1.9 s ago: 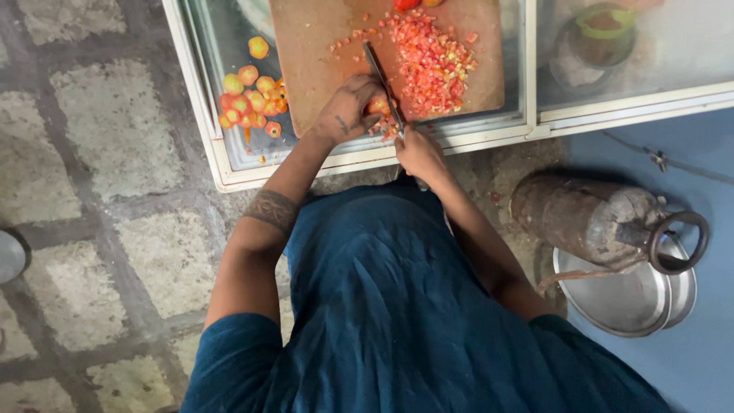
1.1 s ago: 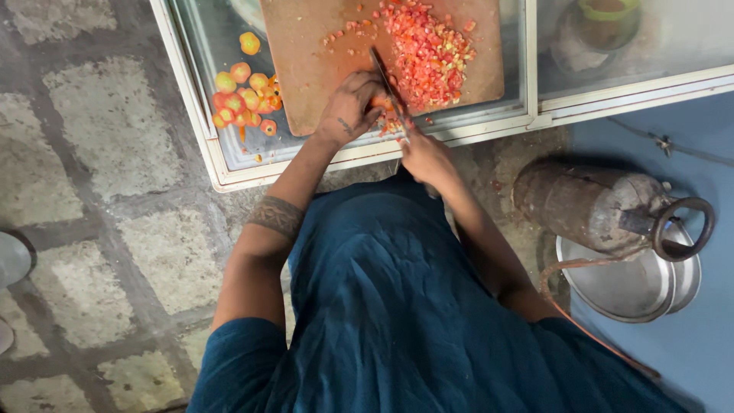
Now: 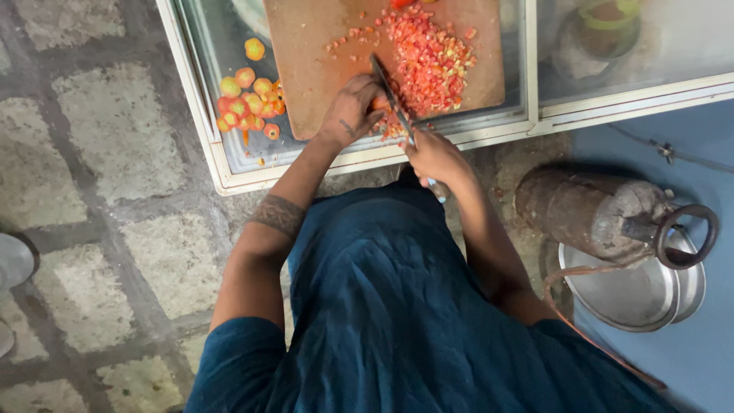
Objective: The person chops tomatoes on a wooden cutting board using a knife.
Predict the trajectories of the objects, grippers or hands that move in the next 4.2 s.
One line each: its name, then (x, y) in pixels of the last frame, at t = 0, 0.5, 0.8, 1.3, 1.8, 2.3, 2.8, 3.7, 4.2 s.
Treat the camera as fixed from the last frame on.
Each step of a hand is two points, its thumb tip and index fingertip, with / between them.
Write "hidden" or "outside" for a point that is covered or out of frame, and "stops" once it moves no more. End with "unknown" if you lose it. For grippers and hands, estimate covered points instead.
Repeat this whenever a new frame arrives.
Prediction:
kitchen knife: (400, 115) (400, 92) (392, 94) (391, 98) (399, 120) (393, 100) (389, 111) (402, 117) (399, 114)
right hand: (405, 145)/(415, 151) (403, 133)/(410, 137) (400, 128)/(409, 134) (400, 135)/(409, 135) (405, 149)/(412, 151) (401, 139)/(409, 139) (393, 146)/(405, 143) (409, 147)/(418, 153) (407, 151)/(417, 157)

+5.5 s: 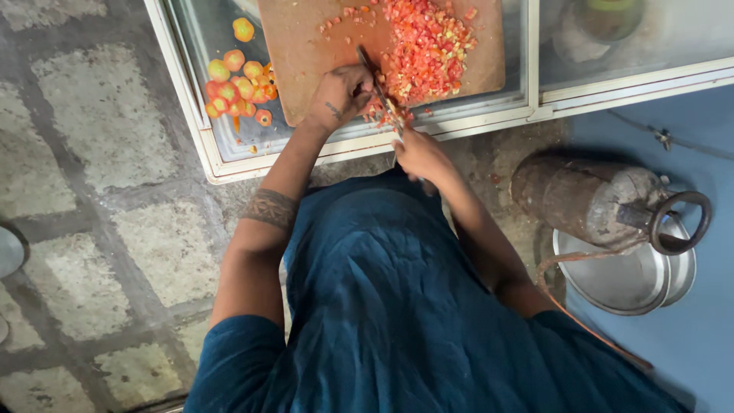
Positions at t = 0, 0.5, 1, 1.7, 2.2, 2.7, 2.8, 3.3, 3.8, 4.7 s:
kitchen knife: (388, 107) (382, 102) (406, 73) (387, 59) (406, 97) (360, 113) (377, 97) (346, 104) (383, 80) (374, 73)
sliced tomato piece: (369, 98) (368, 97) (401, 85) hidden hidden hidden hidden hidden hidden hidden
red tomato: hidden hidden hidden hidden outside outside outside outside (352, 50) (356, 70)
left hand: (368, 97)/(363, 87) (363, 93)/(360, 86) (398, 71)/(398, 65) (288, 40)/(285, 34) (367, 8)/outside outside outside (376, 12)/outside (352, 70)/(355, 10) (358, 87)/(354, 57)
right hand: (392, 140)/(400, 143) (385, 135)/(394, 138) (409, 111)/(421, 110) (400, 98)/(410, 95) (406, 132)/(412, 137) (367, 137)/(377, 142) (381, 129)/(387, 135) (354, 128)/(367, 131) (383, 119)/(387, 123) (377, 105)/(388, 109)

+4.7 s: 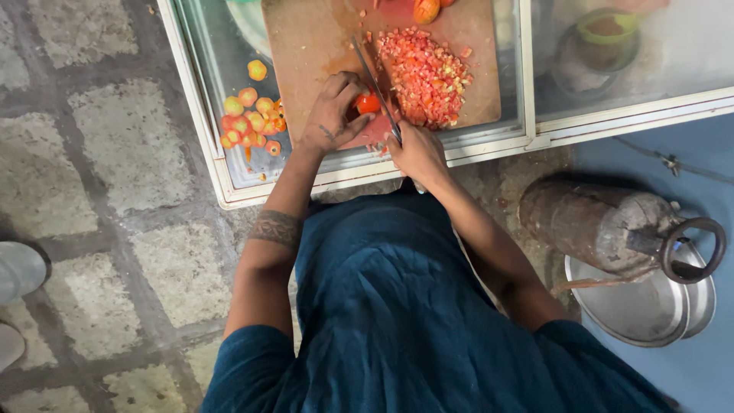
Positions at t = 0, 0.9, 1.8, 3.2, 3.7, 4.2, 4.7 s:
kitchen knife: (384, 106) (391, 135) (372, 93) (381, 106) (396, 145) (389, 112) (391, 120)
right hand: (387, 134)/(397, 138) (394, 161)/(401, 146) (380, 126)/(392, 126) (389, 140)/(404, 116) (400, 175)/(411, 178) (394, 141)/(404, 148) (394, 149)/(406, 131)

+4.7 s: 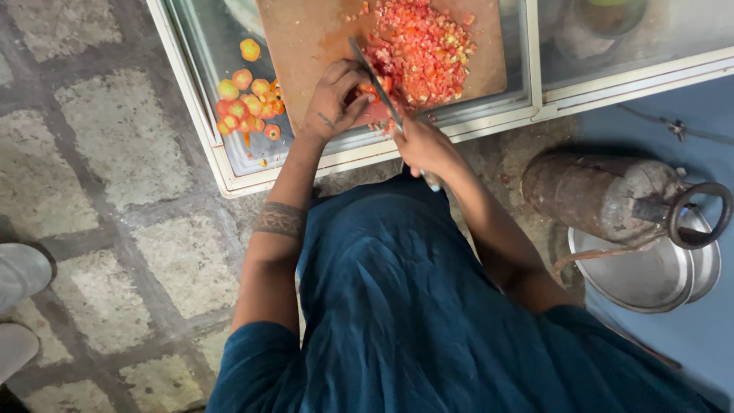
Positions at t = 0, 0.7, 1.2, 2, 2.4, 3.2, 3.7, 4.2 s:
kitchen knife: (388, 103) (370, 102) (375, 86) (383, 108) (383, 114) (378, 113) (368, 102) (367, 100)
red tomato: (365, 89) (361, 94) (299, 68) (294, 79) stops
sliced tomato half: hidden hidden (362, 89) (364, 106) stops
left hand: (367, 103)/(367, 81) (363, 106)/(362, 84) (341, 100)/(332, 73) (360, 120)/(361, 101) (362, 119)/(359, 97) (364, 120)/(357, 100) (365, 120)/(355, 103) (357, 119)/(357, 104)
right hand: (392, 134)/(404, 115) (372, 129)/(372, 135) (383, 104)/(382, 125) (394, 141)/(409, 126) (390, 145)/(401, 139) (389, 145)/(399, 137) (377, 133)/(387, 123) (381, 136)/(391, 131)

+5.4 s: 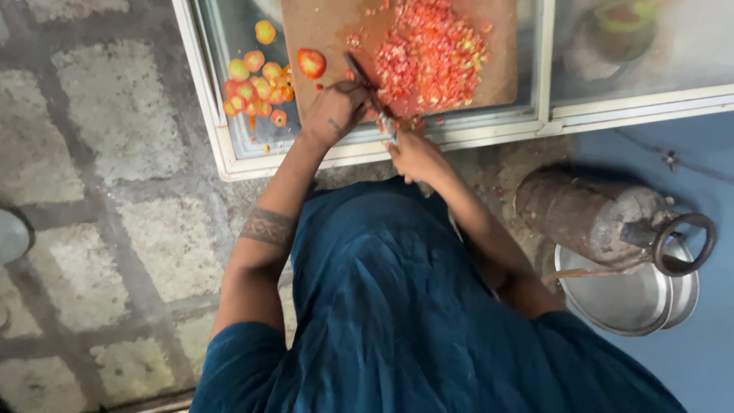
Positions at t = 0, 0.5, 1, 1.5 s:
kitchen knife: (382, 115) (414, 86) (406, 86) (403, 107)
red tomato: (311, 63) (311, 63) (316, 68) (343, 82)
sliced tomato half: (367, 106) (410, 95) hidden hidden
left hand: (368, 106)/(365, 102) (409, 91)/(413, 83) (314, 79)/(303, 53) (341, 92)/(338, 69)
right hand: (384, 146)/(390, 143) (418, 128)/(431, 124) (408, 126)/(419, 124) (401, 139)/(406, 144)

